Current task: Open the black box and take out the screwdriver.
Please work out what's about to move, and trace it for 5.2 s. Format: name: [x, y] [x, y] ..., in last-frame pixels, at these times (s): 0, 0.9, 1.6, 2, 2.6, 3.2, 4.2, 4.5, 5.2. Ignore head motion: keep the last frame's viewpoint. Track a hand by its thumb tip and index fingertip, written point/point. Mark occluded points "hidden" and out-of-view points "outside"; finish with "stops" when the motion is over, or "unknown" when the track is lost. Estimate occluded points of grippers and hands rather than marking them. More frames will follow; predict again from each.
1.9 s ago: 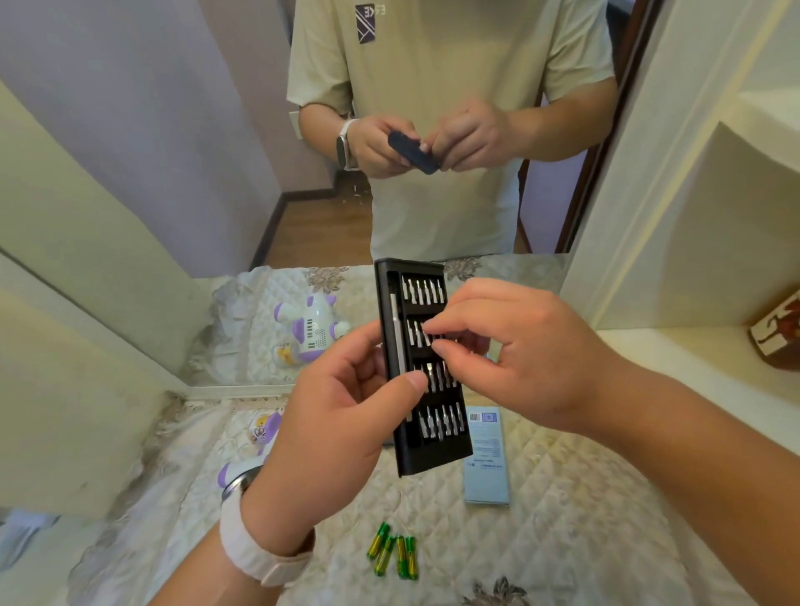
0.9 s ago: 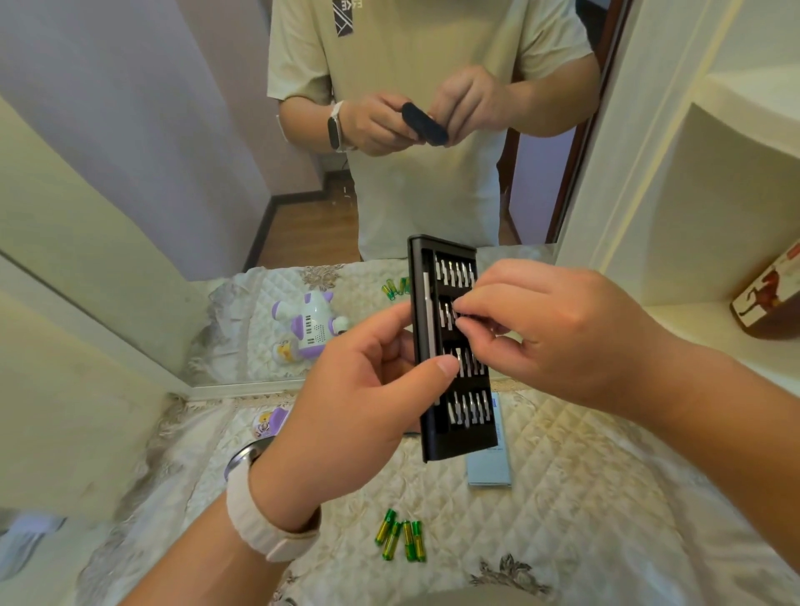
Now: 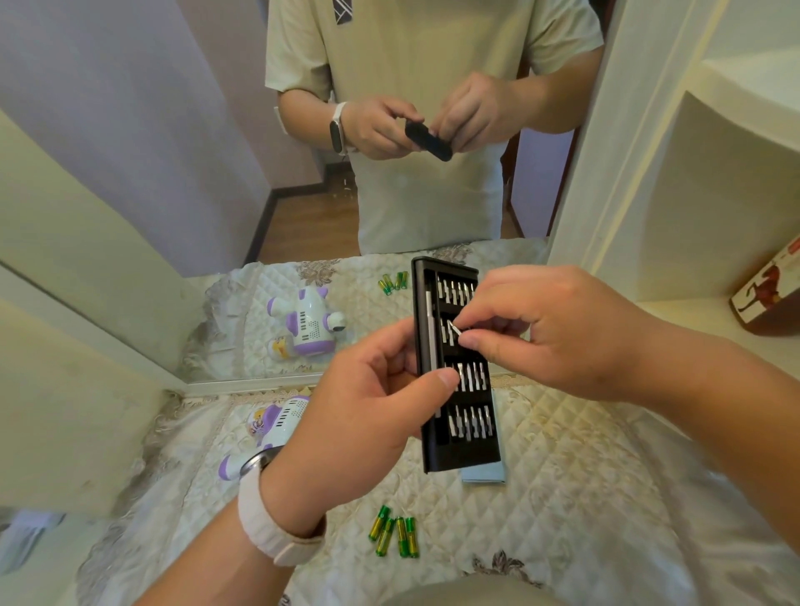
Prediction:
black screwdriver bit tray: [456, 364] [453, 361] [434, 382] [381, 409] [261, 434] [238, 442] [362, 461] [359, 458] [355, 485]
silver screwdriver handle: [432, 344] [427, 338] [406, 368] [339, 404] [205, 437] [190, 456] [254, 441] [259, 436] [260, 445]
left hand: [452, 378]/[467, 333] [445, 372]/[461, 333] [425, 405]/[442, 360] [347, 406]/[331, 347] [214, 414]/[204, 381] [197, 439]/[199, 408] [259, 420]/[262, 408] [264, 418]/[266, 406] [265, 425]/[266, 415]
right hand: [461, 333]/[452, 335] [484, 329]/[489, 329] [460, 383]/[430, 391] [370, 424]/[348, 417] [235, 436]/[201, 446] [215, 442]/[181, 450] [351, 460]/[346, 472] [348, 457]/[347, 464] [346, 487]/[361, 493]

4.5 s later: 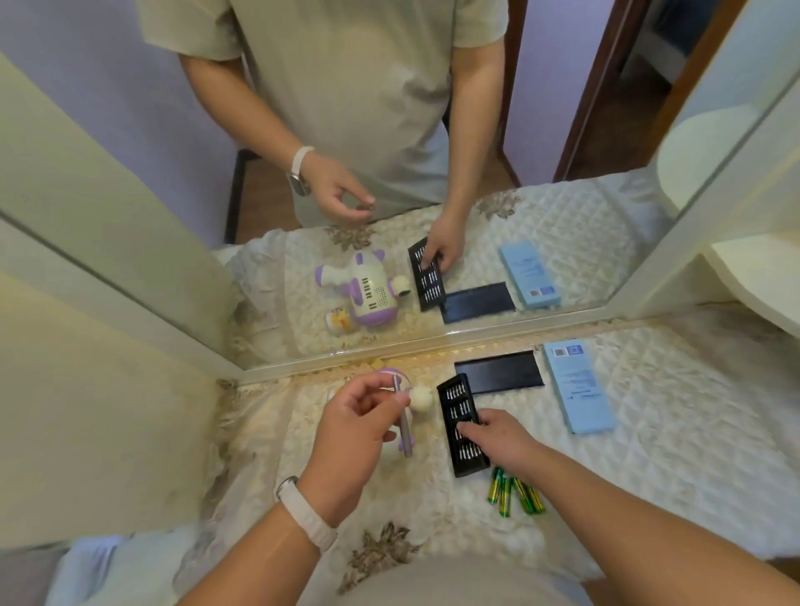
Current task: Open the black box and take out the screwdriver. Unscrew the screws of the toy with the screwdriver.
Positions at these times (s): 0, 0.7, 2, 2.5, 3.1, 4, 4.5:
black screwdriver bit tray: [462, 425] [459, 452] stops
silver screwdriver handle: [402, 417] [406, 426] [421, 446] [412, 415] [400, 442] [417, 438] [452, 412]
small silver screwdriver bit: hidden hidden [473, 422] [436, 402] [426, 435] [395, 419] [432, 395]
white and purple bubble gun toy: [392, 400] [392, 400] [392, 400] [392, 400] [383, 406] [369, 415] [384, 402]
left hand: [402, 397]/[401, 384] [405, 405]/[404, 393] [423, 422]/[423, 409] [419, 419]/[437, 412] [421, 434]/[440, 428] [379, 432]/[365, 407] [423, 431]/[378, 382]
right hand: [459, 426]/[456, 432] [458, 455]/[475, 460] [471, 428]/[479, 425] [448, 404]/[436, 405] [425, 432]/[418, 424] [417, 441]/[409, 457] [451, 414]/[447, 428]

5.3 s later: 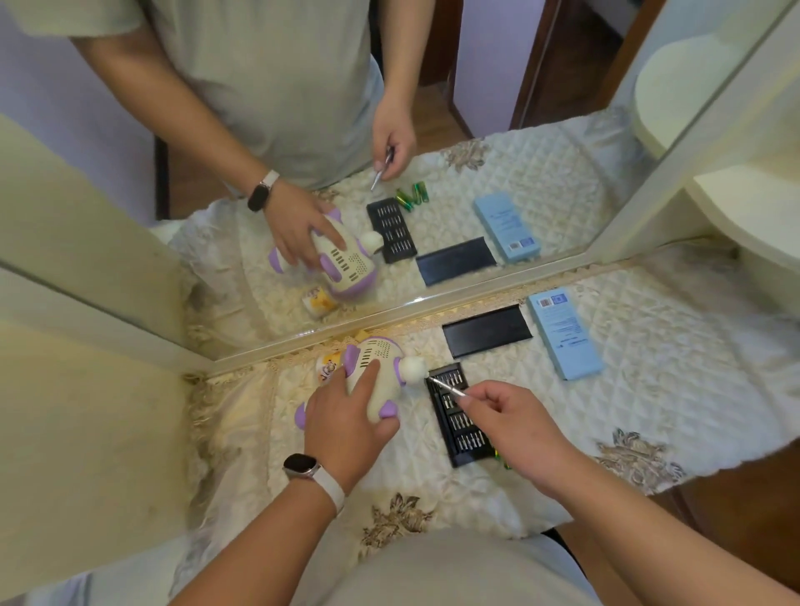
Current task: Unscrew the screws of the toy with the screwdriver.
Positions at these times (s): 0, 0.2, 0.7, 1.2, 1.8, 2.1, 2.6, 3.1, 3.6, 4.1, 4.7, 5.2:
silver screwdriver handle: [460, 394] [451, 385] [284, 380] [238, 401] [261, 394] [263, 389] [232, 393] [246, 401] [290, 432] [323, 401] [285, 370] [247, 358]
small silver screwdriver bit: [434, 380] [413, 365] [185, 362] [129, 381] [162, 378] [163, 379] [132, 387] [148, 400] [173, 447] [202, 429] [176, 405] [128, 387]
white and purple bubble gun toy: [374, 377] [353, 371] [171, 338] [140, 339] [176, 333] [182, 324] [174, 325] [174, 340] [189, 371] [194, 373] [177, 360] [148, 341]
left hand: [391, 416]/[374, 369] [368, 402]/[340, 350] [199, 401]/[115, 292] [178, 410]/[74, 293] [211, 400]/[121, 278] [214, 400]/[126, 281] [209, 396]/[121, 283] [215, 410]/[121, 297] [240, 436]/[129, 332] [252, 434]/[123, 344] [235, 419]/[110, 329] [202, 409]/[77, 300]
right hand: [464, 396]/[458, 407] [440, 386]/[431, 384] [269, 398]/[251, 374] [206, 425]/[211, 395] [229, 422]/[243, 397] [222, 378]/[234, 394] [198, 392]/[196, 392] [194, 389]/[199, 375] [226, 415]/[239, 420] [256, 405]/[274, 401] [236, 390]/[226, 366] [202, 384]/[177, 342]

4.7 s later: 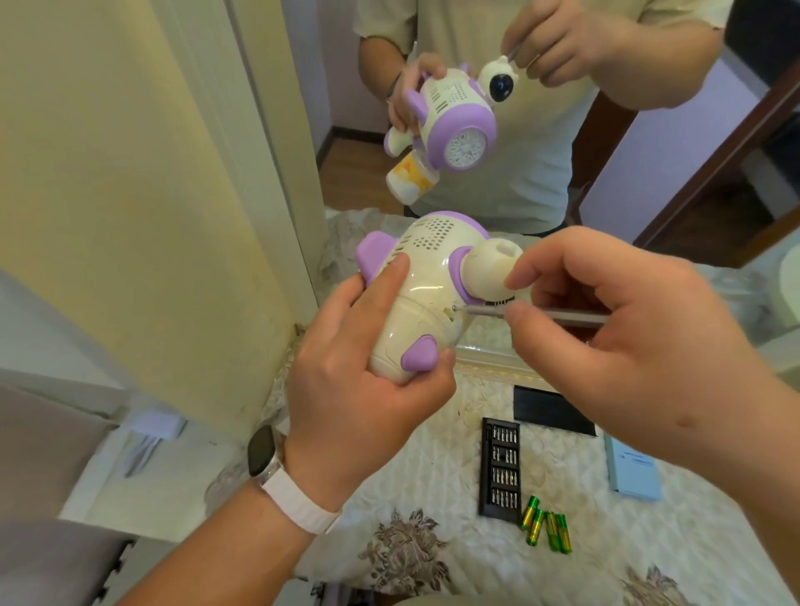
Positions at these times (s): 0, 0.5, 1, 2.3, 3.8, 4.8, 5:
silver screwdriver handle: [545, 315] [540, 296] [523, 294] [541, 344] [457, 428] [440, 450] [440, 450]
small silver screwdriver bit: [465, 309] [458, 286] [446, 279] [471, 305] hidden hidden hidden
white and purple bubble gun toy: [426, 292] [425, 273] [422, 266] [415, 283] [428, 310] [442, 340] [440, 346]
left hand: [442, 344]/[398, 257] [435, 326]/[399, 233] [423, 318]/[401, 226] [411, 332]/[404, 243] [421, 343]/[415, 277] [439, 392]/[438, 304] [440, 396]/[436, 308]
right hand: [506, 315]/[507, 299] [501, 301]/[502, 273] [480, 295]/[492, 291] [514, 334]/[516, 340] [459, 422]/[463, 430] [477, 354]/[481, 351] [475, 360]/[481, 359]

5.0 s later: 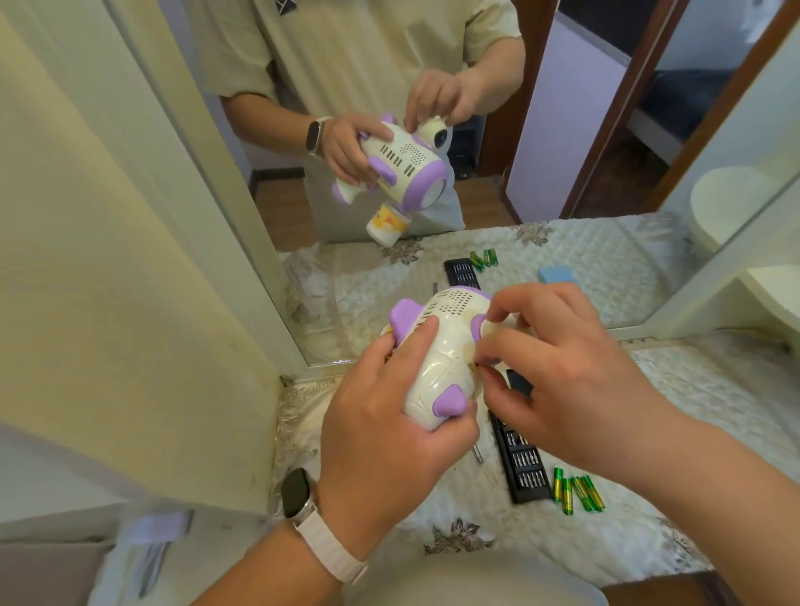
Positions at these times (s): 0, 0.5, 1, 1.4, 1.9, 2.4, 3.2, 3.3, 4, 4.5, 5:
white and purple bubble gun toy: [448, 355] [454, 366] [504, 373] [527, 371] [536, 381] [550, 371] [567, 310] [552, 318] [474, 336] [483, 332] [505, 332]
left hand: [462, 401]/[432, 321] [466, 415]/[447, 330] [523, 423]/[496, 342] [545, 393]/[500, 345] [555, 396]/[507, 360] [563, 389]/[523, 351] [614, 370]/[552, 289] [591, 385]/[533, 303] [490, 417]/[458, 329] [480, 395]/[479, 339] [516, 401]/[495, 348]
right hand: [483, 359]/[487, 355] [496, 371]/[503, 371] [538, 380]/[547, 376] [575, 368]/[583, 367] [561, 386]/[565, 389] [573, 384]/[568, 380] [596, 307]/[547, 295] [582, 314]/[539, 295] [478, 354]/[509, 291] [501, 337]/[500, 301] [513, 348]/[549, 290]

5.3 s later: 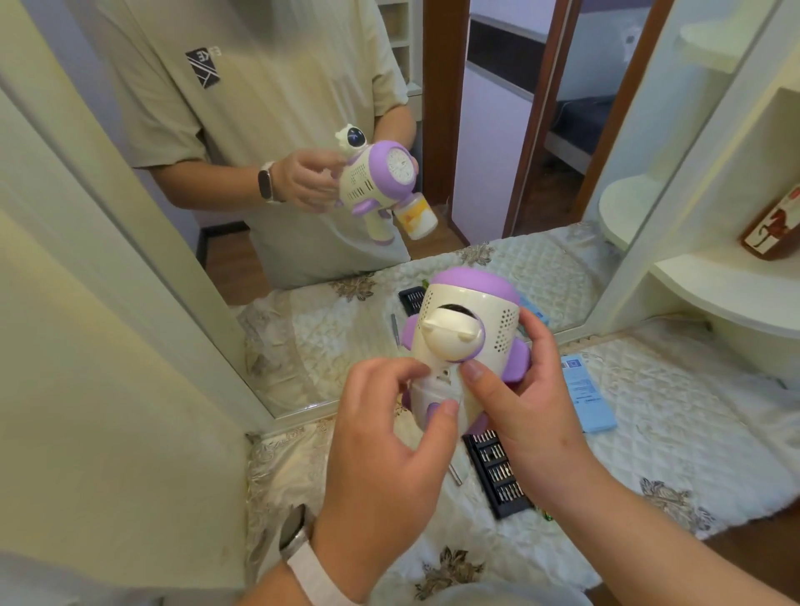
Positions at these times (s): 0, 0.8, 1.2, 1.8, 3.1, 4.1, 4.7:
white and purple bubble gun toy: [460, 350] [473, 368] [452, 391] [430, 389] [435, 382] [484, 377] [470, 338]
left hand: [455, 401]/[436, 369] [446, 404]/[436, 372] [445, 389]/[408, 334] [448, 408]/[391, 339] [461, 401]/[390, 337] [499, 379]/[439, 351] [488, 336]/[425, 324]
right hand: [458, 363]/[507, 305] [463, 403]/[518, 321] [468, 406]/[466, 347] [451, 416]/[446, 338] [449, 399]/[445, 345] [501, 369]/[478, 365] [511, 371]/[492, 341]

